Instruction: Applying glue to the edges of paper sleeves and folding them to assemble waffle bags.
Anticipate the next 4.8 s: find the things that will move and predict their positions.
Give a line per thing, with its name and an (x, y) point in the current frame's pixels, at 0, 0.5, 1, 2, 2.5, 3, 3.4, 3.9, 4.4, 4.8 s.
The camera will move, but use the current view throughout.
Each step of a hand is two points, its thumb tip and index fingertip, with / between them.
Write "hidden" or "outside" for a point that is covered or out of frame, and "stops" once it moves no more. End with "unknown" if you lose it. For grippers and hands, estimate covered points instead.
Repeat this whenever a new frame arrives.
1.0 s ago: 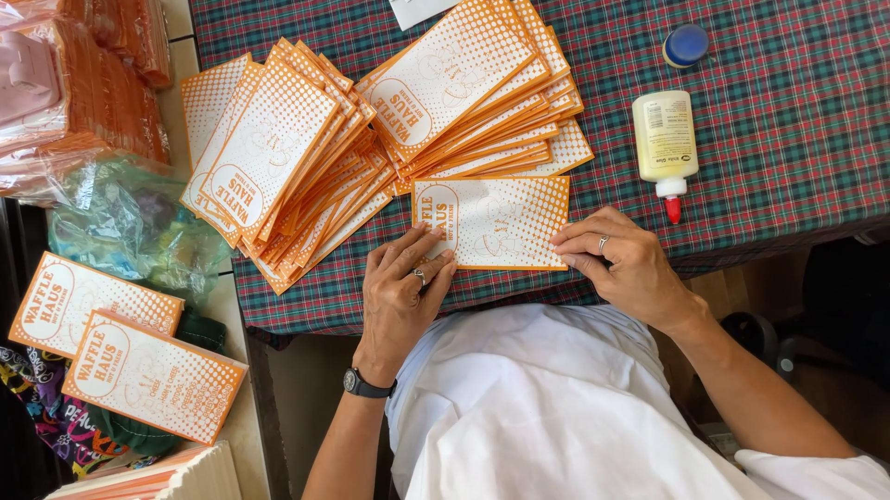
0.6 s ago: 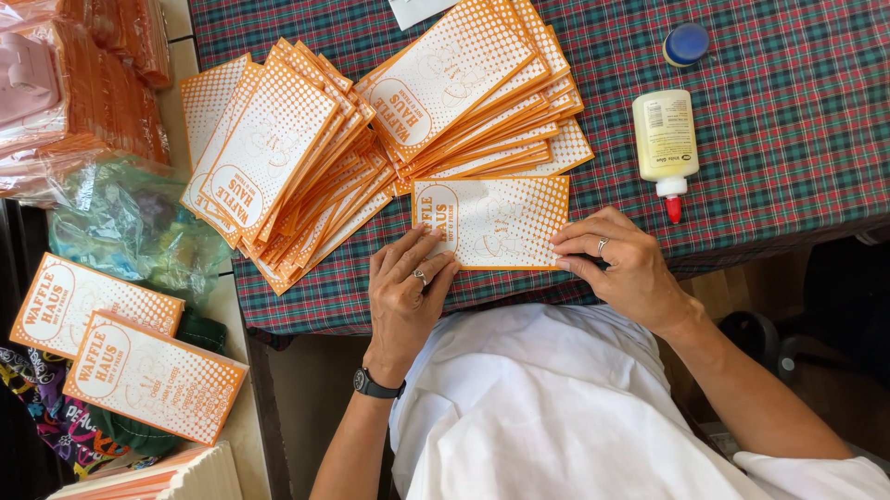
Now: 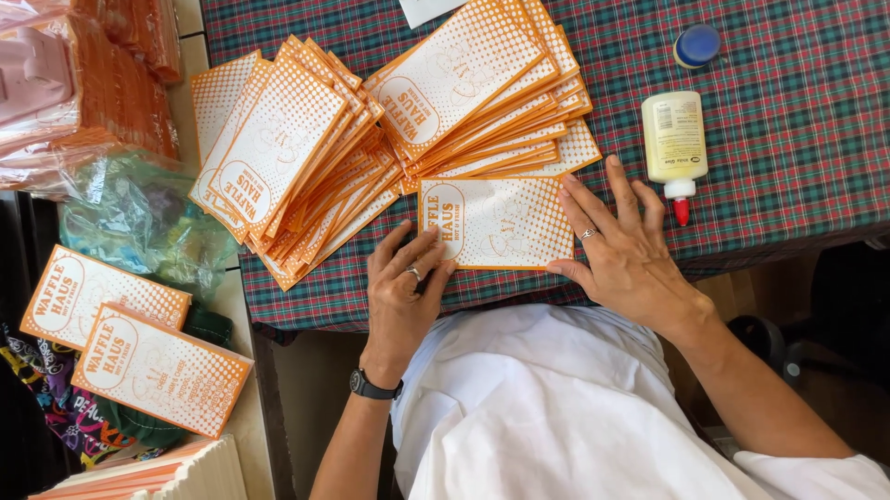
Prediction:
orange and white waffle paper sleeve: (496, 222) (492, 228) (493, 231) (499, 264) (261, 133) stops
orange and white waffle paper sleeve: (453, 72) (453, 72) (453, 72) (451, 75) (507, 210) (515, 220) (512, 224) (511, 220) (511, 219) (497, 198)
left hand: (452, 262)/(446, 247) (546, 256)/(560, 229) (503, 221)/(502, 181) (470, 299)/(511, 246) (315, 151)/(271, 124) (511, 274)/(505, 246) (468, 228)/(476, 228) (524, 241)/(533, 211) (520, 221)/(516, 235) (555, 234)/(525, 197)
right hand: (545, 263)/(563, 192) (556, 269)/(558, 185) (552, 269)/(555, 184) (531, 105)/(473, 71) (540, 235)/(525, 232) (639, 247)/(607, 185) (625, 222)/(576, 227) (589, 213)/(547, 206) (627, 230)/(592, 219) (653, 164)/(680, 117)

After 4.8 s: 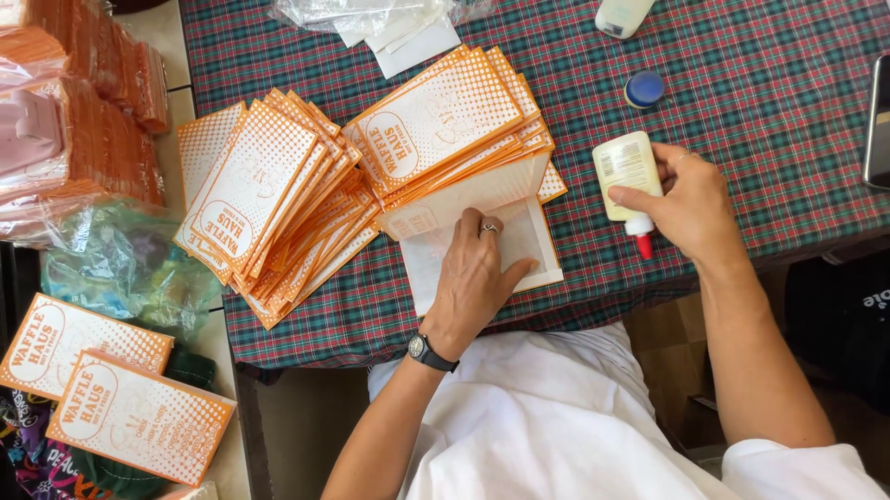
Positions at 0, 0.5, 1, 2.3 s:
glue bottle with red nozzle: (629, 185) (605, 197) (598, 187) (504, 294)
left hand: (528, 263)/(498, 230) (541, 288)/(501, 213) (542, 305)/(500, 211) (470, 216)/(500, 226)
right hand: (614, 196)/(635, 153) (586, 218)/(617, 184) (581, 201)/(612, 175) (487, 311)/(504, 282)

